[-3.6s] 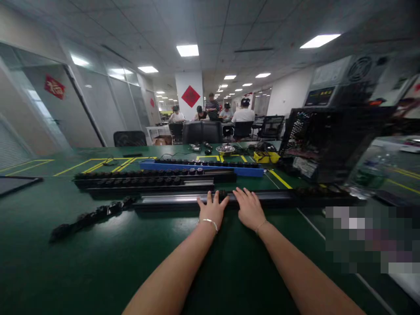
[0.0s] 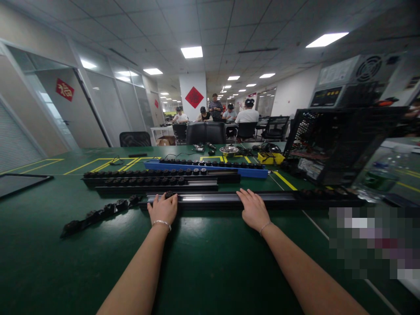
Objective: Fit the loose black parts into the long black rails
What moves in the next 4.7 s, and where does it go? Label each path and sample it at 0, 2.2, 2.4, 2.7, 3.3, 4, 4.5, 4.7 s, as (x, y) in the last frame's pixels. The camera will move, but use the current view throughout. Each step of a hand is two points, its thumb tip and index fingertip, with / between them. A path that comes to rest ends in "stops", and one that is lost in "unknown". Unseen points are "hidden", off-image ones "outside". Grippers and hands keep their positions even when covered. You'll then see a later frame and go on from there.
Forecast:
small black plastic part: (169, 195) hidden hidden (119, 207) stops
small black plastic part: hidden hidden hidden hidden hidden (292, 195) (286, 194) (283, 194)
right hand: (248, 208)/(237, 193) (247, 208)/(237, 192) (247, 208)/(237, 192) (243, 207)/(236, 193) (284, 195)/(297, 187) (286, 195)/(293, 188) (283, 194)/(287, 187) (281, 194)/(285, 188)

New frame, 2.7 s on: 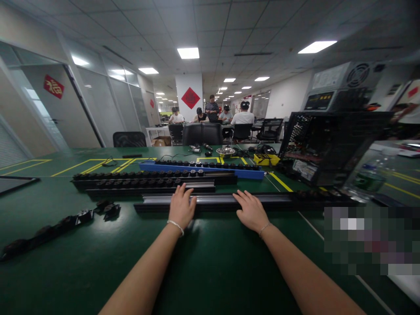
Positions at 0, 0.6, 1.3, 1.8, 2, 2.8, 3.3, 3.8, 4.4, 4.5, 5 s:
small black plastic part: hidden hidden (287, 197) (282, 195) (279, 196) (264, 196) (258, 196) (249, 197) (241, 196) (239, 196) (233, 197)
left hand: (192, 197)/(191, 190) (206, 210)/(205, 200) (205, 211)/(205, 200) stops
right hand: (240, 209)/(233, 195) (280, 196)/(292, 189) (282, 196)/(289, 189) (279, 196)/(283, 189) (277, 196)/(280, 189) (271, 197)/(265, 191) (266, 197)/(260, 192) (260, 201)/(251, 194) (254, 203)/(244, 194) (253, 204)/(243, 194) (247, 206)/(237, 197)

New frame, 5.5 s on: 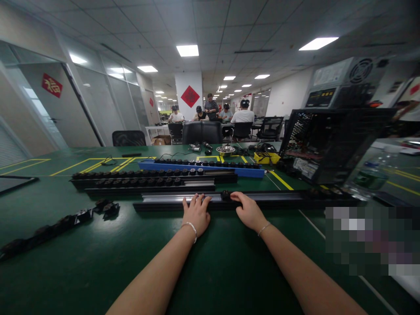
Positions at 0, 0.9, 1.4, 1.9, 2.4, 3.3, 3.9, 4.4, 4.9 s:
small black plastic part: (225, 195) (213, 195) (209, 195) (205, 195) (198, 195) (187, 195) (182, 196) stops
left hand: (206, 213)/(210, 198) (213, 214)/(218, 196) (211, 212)/(214, 197) (209, 212)/(211, 195) (212, 207)/(203, 195) (201, 204)/(192, 195) (198, 202)/(187, 195) (198, 205)/(187, 195) (189, 206)/(187, 195)
right hand: (241, 208)/(230, 196) (233, 217)/(218, 197) (238, 212)/(228, 195) (237, 211)/(228, 196) (237, 211)/(228, 197) (237, 211)/(228, 197) (237, 211)/(228, 197) (207, 227)/(200, 208) (185, 241)/(173, 220)

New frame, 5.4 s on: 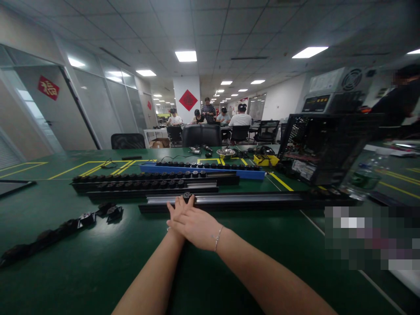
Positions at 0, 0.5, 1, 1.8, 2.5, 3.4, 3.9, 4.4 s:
small black plastic part: (188, 198) (183, 197) (180, 196) (162, 198) (148, 198) (139, 200) (137, 200) hidden
left hand: (194, 208)/(193, 197) (197, 204)/(188, 196) (190, 204)/(186, 196) (175, 204)/(169, 198) (159, 200)/(155, 199) (144, 199)/(145, 196) (142, 199)/(144, 197) unknown
right hand: (178, 231)/(167, 225) (215, 216)/(213, 197) (218, 213)/(215, 200) stops

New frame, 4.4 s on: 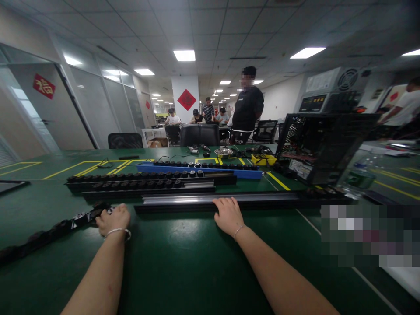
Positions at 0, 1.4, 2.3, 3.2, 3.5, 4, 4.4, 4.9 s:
small black plastic part: hidden (296, 193) (291, 194) (277, 195) (269, 195) (261, 195) (253, 196) (245, 196)
right hand: (217, 212)/(212, 202) (295, 194)/(299, 188) (289, 194)/(291, 189) (285, 196)/(280, 190) (278, 196)/(272, 192) (270, 196)/(263, 192) (263, 198)/(254, 192) (255, 200)/(245, 193)

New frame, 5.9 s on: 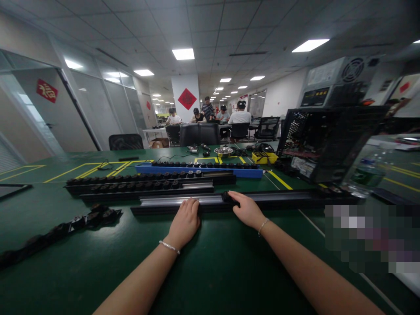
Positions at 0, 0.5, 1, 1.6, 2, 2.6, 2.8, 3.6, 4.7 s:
small black plastic part: (226, 198) (223, 196) (217, 197) (218, 197) (217, 196) (212, 197) (210, 197) (198, 197) (186, 198)
left hand: (195, 215)/(200, 202) (211, 213)/(223, 201) (216, 208)/(226, 196) (216, 208)/(223, 198) (215, 209)/(222, 199) (212, 209)/(219, 199) (208, 209)/(216, 198) (195, 212)/(203, 199) (187, 212)/(192, 198)

